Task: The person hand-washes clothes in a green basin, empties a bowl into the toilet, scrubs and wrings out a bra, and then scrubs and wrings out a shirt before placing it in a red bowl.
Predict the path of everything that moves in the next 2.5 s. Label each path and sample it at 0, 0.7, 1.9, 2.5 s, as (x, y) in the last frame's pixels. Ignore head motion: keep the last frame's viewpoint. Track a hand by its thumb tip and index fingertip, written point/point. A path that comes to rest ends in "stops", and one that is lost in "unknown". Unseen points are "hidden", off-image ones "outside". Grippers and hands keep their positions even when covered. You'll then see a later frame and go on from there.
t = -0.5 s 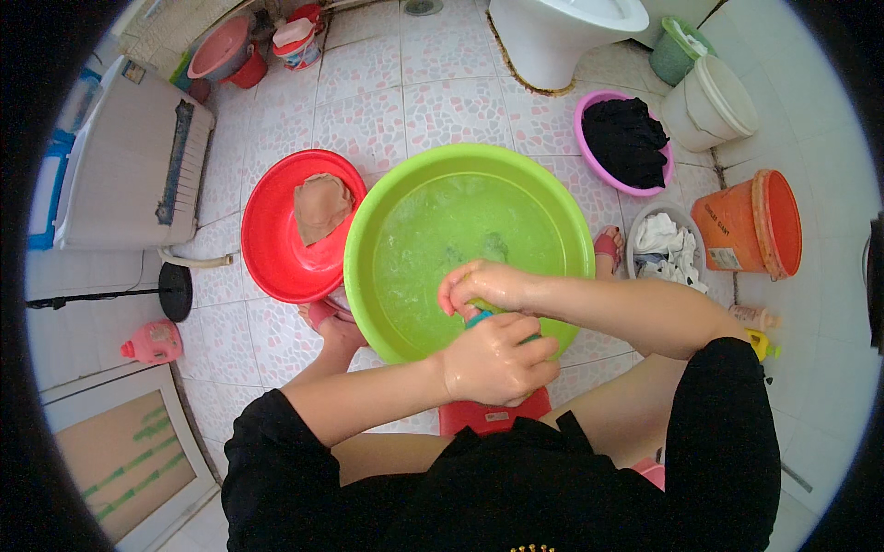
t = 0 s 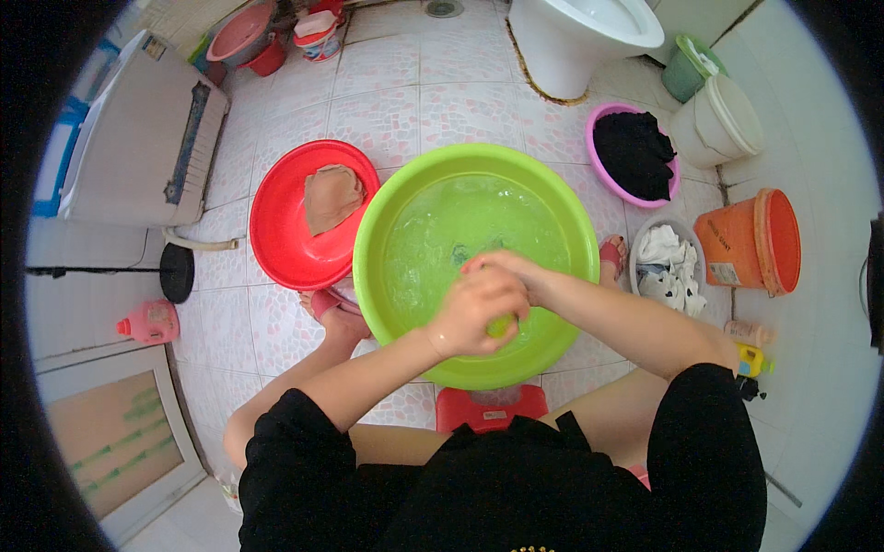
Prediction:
green and blue cloth: (500, 323) (355, 221) (311, 203) (328, 217)
left hand: (509, 321)/(517, 313) (328, 237)/(336, 232) (281, 191)/(289, 179) (278, 235)/(286, 222)
right hand: (474, 260)/(463, 271) (360, 211)/(369, 185) (310, 207)/(321, 192) (330, 228)/(332, 202)

